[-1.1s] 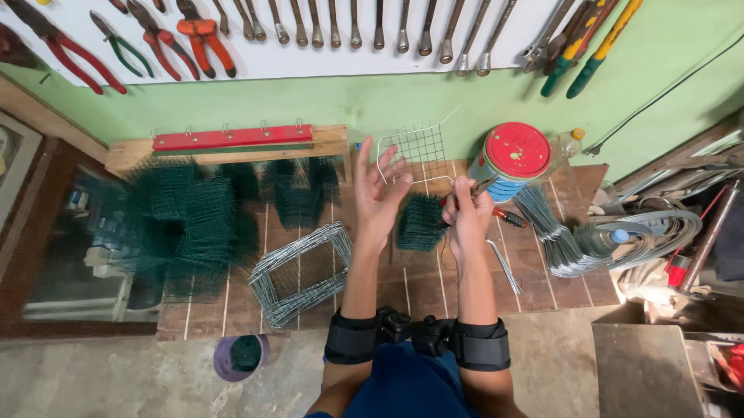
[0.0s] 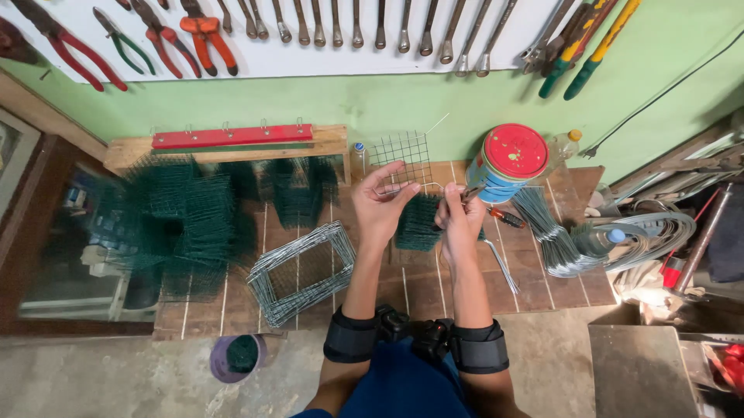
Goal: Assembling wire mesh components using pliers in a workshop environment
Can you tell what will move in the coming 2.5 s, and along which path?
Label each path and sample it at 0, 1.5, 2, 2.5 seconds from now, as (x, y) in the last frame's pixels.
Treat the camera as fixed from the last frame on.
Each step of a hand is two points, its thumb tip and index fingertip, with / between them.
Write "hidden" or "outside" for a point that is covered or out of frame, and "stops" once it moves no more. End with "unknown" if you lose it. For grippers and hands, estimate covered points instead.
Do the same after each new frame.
left hand: (416, 187)/(402, 161) (418, 186)/(419, 170) (415, 185)/(416, 171) (421, 187)/(422, 173)
right hand: (453, 186)/(451, 193) (443, 185)/(438, 195) (435, 190)/(433, 194) (428, 192)/(429, 193)

